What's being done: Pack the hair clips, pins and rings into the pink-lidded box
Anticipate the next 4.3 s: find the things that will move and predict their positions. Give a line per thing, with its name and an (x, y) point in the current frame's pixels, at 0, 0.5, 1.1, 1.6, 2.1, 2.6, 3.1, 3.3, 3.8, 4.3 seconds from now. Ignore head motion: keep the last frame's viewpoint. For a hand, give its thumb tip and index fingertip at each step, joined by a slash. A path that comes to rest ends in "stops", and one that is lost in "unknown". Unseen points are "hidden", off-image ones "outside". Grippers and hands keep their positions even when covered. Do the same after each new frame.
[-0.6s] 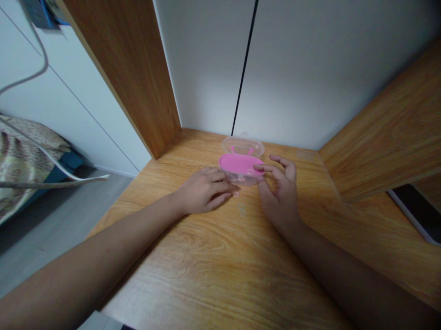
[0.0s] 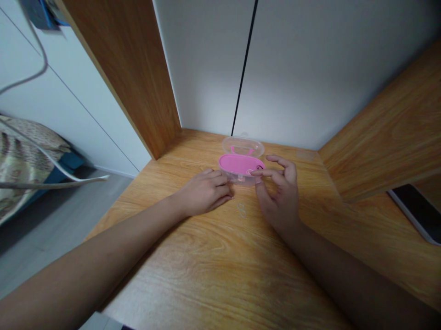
small pink ring: (233, 192) (231, 191) (234, 191) (229, 178) (231, 179) (233, 187) (233, 191) stops
small pink ring: hidden (236, 194) (238, 192) (251, 178) (246, 182) (236, 187) (235, 190) stops
left hand: (232, 198)/(231, 195) (235, 195)/(231, 193) (232, 195)/(230, 191) (227, 182)/(226, 181) (228, 183)/(228, 182) (232, 192)/(230, 189) (232, 195)/(230, 192) stops
right hand: (260, 180)/(253, 175) (237, 195)/(239, 193) (241, 192)/(239, 190) (254, 180)/(253, 184) (249, 184)/(248, 186) (239, 190)/(239, 190) (239, 191)/(239, 190) (239, 192)/(238, 191) (238, 193)/(234, 190) (238, 192)/(239, 191)

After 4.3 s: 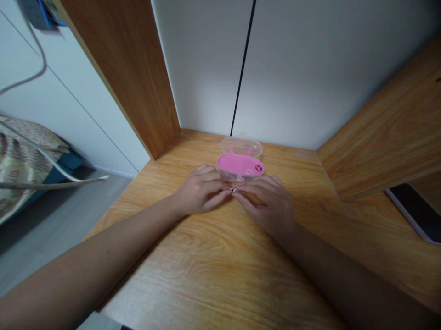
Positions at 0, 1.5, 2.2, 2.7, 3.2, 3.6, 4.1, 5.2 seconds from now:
small pink ring: (232, 191) (230, 190) (230, 192) (233, 189) (233, 188) (232, 188) (231, 184) (225, 167)
small pink ring: (234, 191) (232, 191) (231, 193) (234, 189) (234, 188) (233, 188) (233, 184) (225, 167)
left hand: (230, 193)/(230, 192) (228, 193)/(228, 191) (228, 194)/(227, 193) (229, 194)/(232, 185) (230, 192)/(231, 186) (229, 191)/(230, 187) (229, 188)/(229, 185) (221, 168)/(223, 165)
right hand: (236, 192)/(237, 191) (234, 194)/(230, 192) (234, 196)/(230, 196) (235, 192)/(233, 190) (236, 192)/(233, 190) (238, 191)/(236, 190) (240, 189)/(236, 187) (242, 189)/(232, 182)

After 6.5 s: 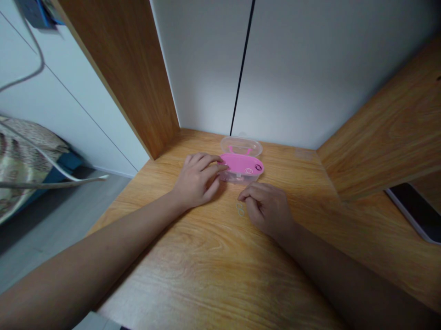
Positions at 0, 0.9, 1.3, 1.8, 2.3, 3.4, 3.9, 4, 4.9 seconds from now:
small green ring: (240, 205) (241, 204) (235, 202) (236, 201) hidden (231, 194) (233, 192) (232, 189) (239, 187)
small green ring: (242, 212) hidden hidden hidden hidden hidden (239, 192) (241, 190) (243, 188)
left hand: (218, 178)/(228, 168) (218, 188)/(228, 188) (222, 198)/(231, 196) unknown
right hand: (249, 197)/(240, 202) (246, 204)/(245, 215) (247, 200)/(240, 209) (237, 206)/(237, 201) (243, 205)/(236, 207) (250, 203)/(250, 205) (239, 191)/(239, 190) (243, 189)/(242, 186) (243, 189)/(241, 186)

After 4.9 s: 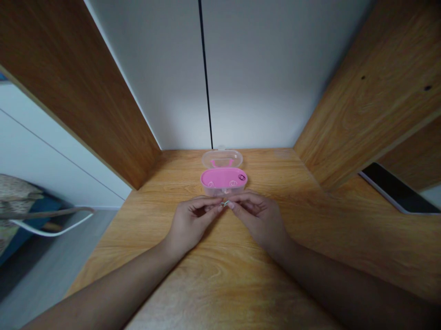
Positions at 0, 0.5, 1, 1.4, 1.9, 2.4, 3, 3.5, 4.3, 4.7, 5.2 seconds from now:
small green ring: (224, 204) (224, 207) (224, 208) (223, 207) (221, 207) (223, 206) (222, 212) stops
small green ring: (227, 204) (226, 207) (226, 208) (225, 207) (226, 208) (226, 207) (224, 212) (224, 215) (225, 214) stops
left hand: (223, 208)/(224, 201) (224, 210)/(224, 204) (226, 214)/(225, 206) (225, 212)/(224, 207) (225, 211)/(221, 202) (222, 207)/(221, 208) (220, 213)/(231, 215) (224, 217)/(231, 223) (222, 216)/(230, 215) (225, 216)/(228, 216) (227, 215)/(230, 212)
right hand: (229, 204)/(227, 201) (227, 207)/(226, 207) (227, 207)/(227, 210) (227, 208)/(225, 211) (226, 211)/(219, 203) (225, 209)/(221, 205) (225, 215)/(221, 211) (223, 220)/(220, 209) (225, 219)/(223, 212) (225, 217)/(219, 207) (228, 214)/(220, 206)

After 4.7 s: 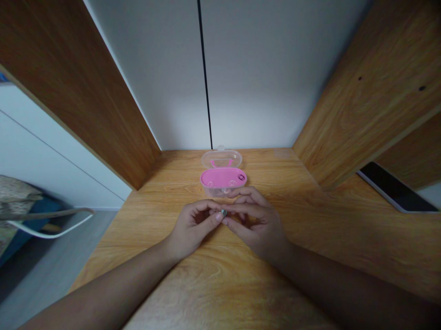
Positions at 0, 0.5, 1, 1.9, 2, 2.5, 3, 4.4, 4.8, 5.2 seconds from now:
small green ring: (223, 212) (224, 211) (224, 212) (225, 213) (225, 213) hidden hidden hidden hidden (216, 174)
small green ring: (225, 213) (225, 211) (225, 212) (225, 213) (225, 213) hidden hidden hidden hidden (217, 174)
left hand: (225, 215)/(228, 215) (227, 215)/(230, 212) (226, 214)/(230, 213) (226, 215)/(226, 220) (226, 215)/(225, 221) (226, 215)/(226, 221) (225, 216)/(227, 220) (216, 176)/(211, 176) (209, 170)/(208, 173) (219, 187)/(202, 165)
right hand: (225, 216)/(219, 207) (227, 213)/(220, 206) (226, 216)/(221, 209) (225, 217)/(222, 212) (225, 217)/(222, 212) (225, 218)/(222, 213) (226, 218)/(223, 215) (231, 220)/(227, 203) (237, 213)/(234, 203) (240, 195)/(251, 172)

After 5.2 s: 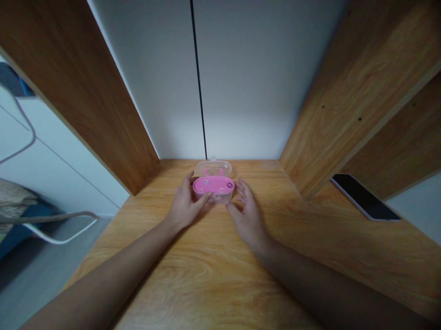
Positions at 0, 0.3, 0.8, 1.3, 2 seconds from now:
left hand: (208, 193)/(194, 173) (210, 198)/(200, 175) (211, 202)/(195, 171) (212, 204)/(197, 171) (215, 209)/(209, 180)
right hand: (226, 201)/(236, 180) (226, 194)/(234, 178) (237, 189)/(246, 174) (234, 190)/(232, 184) (222, 200)/(219, 185)

